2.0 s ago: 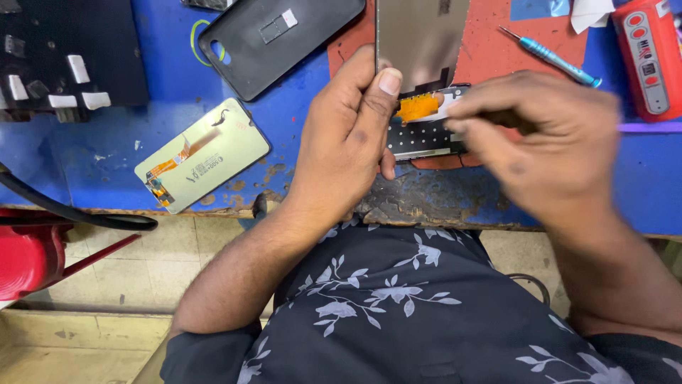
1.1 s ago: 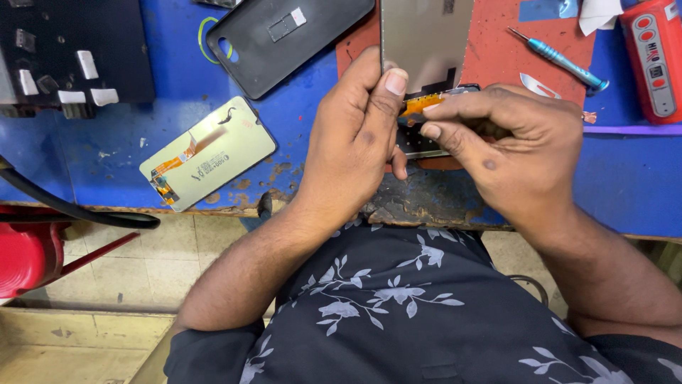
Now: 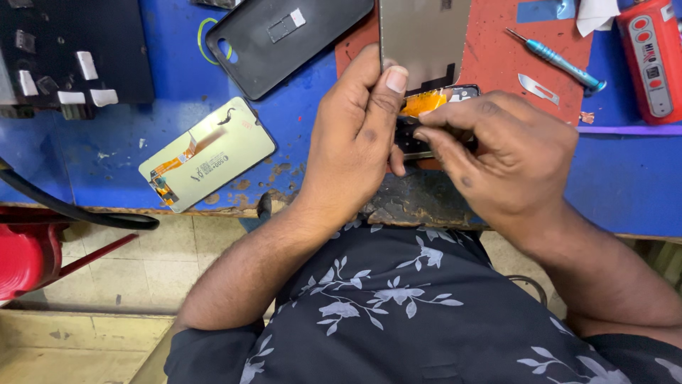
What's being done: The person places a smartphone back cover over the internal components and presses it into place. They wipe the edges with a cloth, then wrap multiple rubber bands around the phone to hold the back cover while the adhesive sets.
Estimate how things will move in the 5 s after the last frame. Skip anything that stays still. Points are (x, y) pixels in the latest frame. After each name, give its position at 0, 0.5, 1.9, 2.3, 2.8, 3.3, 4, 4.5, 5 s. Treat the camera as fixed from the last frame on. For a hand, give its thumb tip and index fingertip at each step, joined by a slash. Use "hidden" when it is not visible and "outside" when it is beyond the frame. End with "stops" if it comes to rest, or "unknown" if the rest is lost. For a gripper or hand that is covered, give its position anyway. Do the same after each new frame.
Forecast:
replacement phone screen panel with Meetoo film: (423, 41) (428, 40) (487, 51) (567, 75) (587, 104) (564, 110) (580, 124) (548, 141) (524, 143)
left hand: (398, 71)/(413, 83) (403, 70)/(419, 77) (430, 81)/(432, 94) (432, 111)/(432, 82) (401, 113)/(415, 77) (349, 20)/(343, 4) (438, 89)/(434, 82) (447, 90)/(436, 101) (451, 90)/(438, 111)
right hand: (425, 130)/(437, 114) (422, 123)/(429, 116) (497, 126)/(470, 38) (503, 149)/(500, 84) (511, 168)/(544, 56) (494, 167)/(526, 58) (488, 171)/(544, 51) (459, 167)/(506, 63) (452, 163)/(487, 74)

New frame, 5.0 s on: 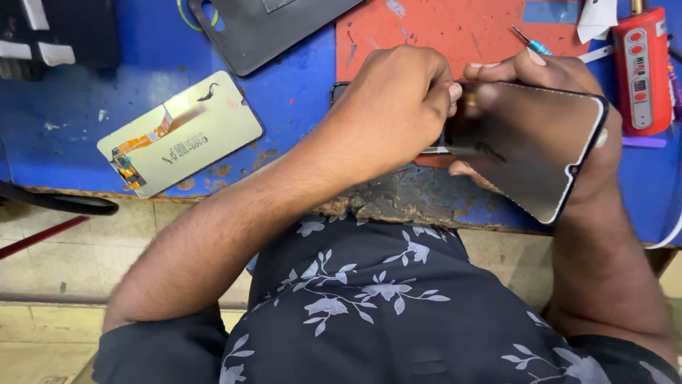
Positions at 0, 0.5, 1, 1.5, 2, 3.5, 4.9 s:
replacement phone screen panel with Meetoo film: (527, 144) (521, 144) (510, 145) (446, 126) (437, 122) (414, 118) (424, 149)
black smartphone body: (437, 145) (437, 145) (437, 145) (437, 145) (437, 145) (406, 123) (426, 136)
left hand: (454, 87)/(436, 107) (452, 90)/(425, 106) (445, 91)/(426, 108) (401, 124)/(430, 59) (397, 182)/(425, 73) (363, 158)/(363, 71) (378, 161)/(366, 127)
right hand: (450, 160)/(501, 71) (440, 162)/(495, 59) (439, 165)/(499, 61) (443, 168)/(509, 61) (441, 173)/(501, 60) (456, 159)/(494, 79) (469, 148)/(476, 122)

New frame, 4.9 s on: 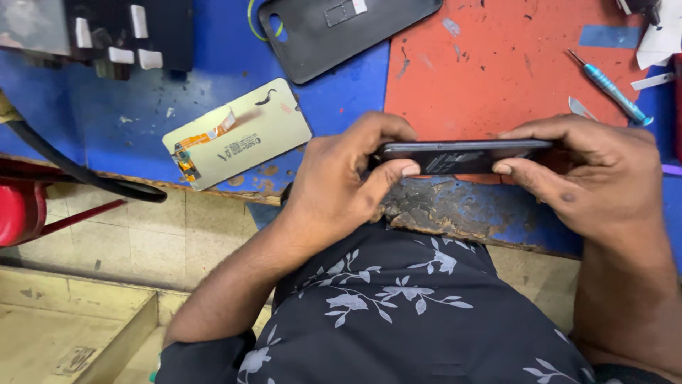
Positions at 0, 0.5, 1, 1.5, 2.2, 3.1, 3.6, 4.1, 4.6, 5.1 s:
replacement phone screen panel with Meetoo film: (460, 159) (470, 167) (452, 117) (451, 112) (367, 88) (427, 119) (412, 106) (358, 66) (403, 87) (421, 162)
black smartphone body: (462, 146) (473, 153) (453, 116) (451, 112) (367, 88) (427, 119) (412, 106) (358, 66) (422, 67) (420, 156)
small white cloth: (659, 43) (659, 43) (659, 43) (659, 43) (659, 43) (486, 45) (482, 70) (465, 134) (486, 98) (483, 107)
left hand: (414, 168)/(405, 135) (421, 164)/(417, 144) (434, 99)/(434, 41) (428, 106)/(427, 55) (371, 115)/(356, 65) (427, 146)/(424, 95) (414, 136)/(404, 85) (361, 99)/(335, 55) (387, 111)/(365, 63) (384, 190)/(380, 103)
right hand: (505, 160)/(514, 135) (512, 163)/(526, 142) (477, 169)/(504, 149) (472, 169)/(498, 150) (623, 67)/(671, 28) (492, 72)/(516, 57) (475, 101)/(501, 93) (461, 146)/(474, 143) (480, 173)/(490, 137) (487, 170)/(491, 138)

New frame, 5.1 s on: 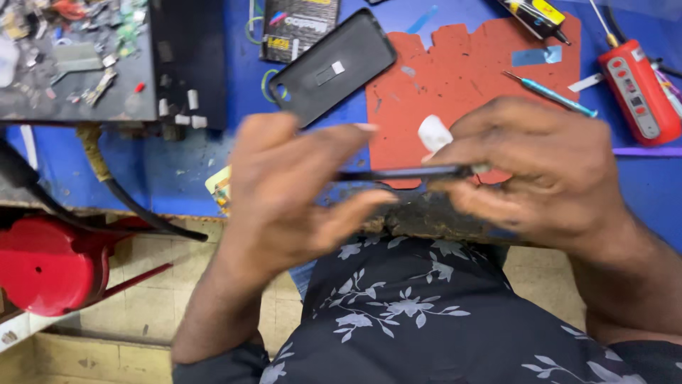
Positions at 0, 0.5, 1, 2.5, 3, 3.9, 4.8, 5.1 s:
replacement phone screen panel with Meetoo film: (394, 177) (408, 177) (405, 209) (320, 118) (338, 146) (355, 160) (370, 163) (371, 167)
black smartphone body: (394, 173) (412, 160) (407, 214) (325, 112) (343, 134) (361, 149) (374, 150) (375, 156)
small white cloth: (435, 133) (528, 98) (392, 143) hidden (466, 131) (487, 134) stops
left hand: (371, 201)/(356, 138) (413, 183)/(419, 155) (417, 190)/(422, 161) (277, 101)/(283, 90) (308, 148)/(297, 115) (333, 165)/(324, 137) (376, 169)/(371, 147) (376, 173)/(370, 148)
right hand: (449, 179)/(443, 154) (526, 119)/(536, 94) (396, 178)/(392, 152) (398, 192)/(404, 190) (491, 127)/(493, 121) (480, 162)/(490, 127) (504, 78)/(504, 74) (523, 85)/(530, 86)

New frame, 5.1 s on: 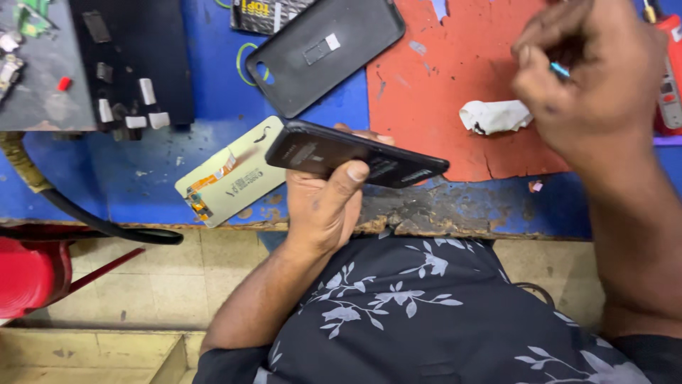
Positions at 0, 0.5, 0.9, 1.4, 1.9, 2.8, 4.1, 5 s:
replacement phone screen panel with Meetoo film: (357, 158) (368, 168) (368, 163) (367, 168) (362, 170) (365, 168) (362, 162) (382, 181)
black smartphone body: (360, 145) (370, 156) (374, 151) (373, 155) (367, 156) (372, 153) (370, 149) (382, 175)
left hand: (362, 166)/(354, 136) (375, 179)/(369, 160) (376, 174)/(375, 151) (377, 178)/(375, 150) (381, 181)/(380, 163) (387, 179)/(386, 166) (378, 177)/(377, 160) (382, 193)/(376, 171)
right hand: (534, 51)/(545, 53) (451, 154)/(446, 141) (448, 154)/(447, 141) (435, 165)/(440, 151) (426, 170)/(428, 159) (420, 171)/(412, 155) (426, 172)/(411, 159) (397, 191)/(411, 168)

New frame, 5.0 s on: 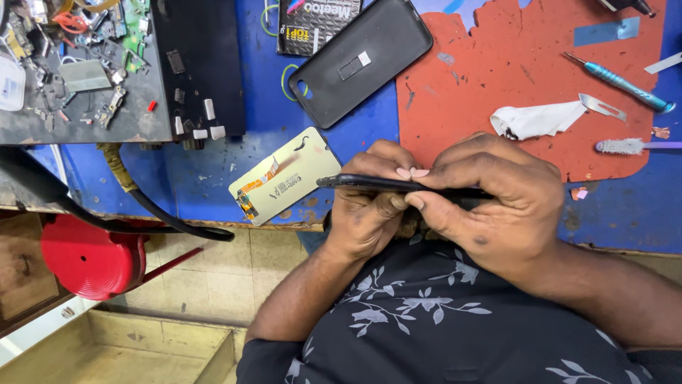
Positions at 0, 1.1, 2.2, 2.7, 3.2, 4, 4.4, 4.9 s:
replacement phone screen panel with Meetoo film: (403, 189) (405, 194) (440, 215) (446, 205) (460, 203) (455, 195) (471, 196) (465, 196)
black smartphone body: (403, 183) (405, 189) (442, 208) (448, 198) (462, 196) (453, 182) (469, 185) (463, 182)
left hand: (403, 200)/(398, 180) (420, 205)/(408, 184) (435, 227)/(418, 190) (432, 214)/(424, 190) (442, 217)/(432, 183) (417, 219)/(402, 170) (414, 224)/(399, 203) (414, 226)/(396, 196)
right hand: (416, 198)/(430, 177) (437, 197)/(440, 187) (454, 224)/(457, 188) (462, 211)/(465, 180) (478, 208)/(487, 177) (524, 179)/(533, 160) (566, 179)/(563, 166) (556, 168)/(548, 157)

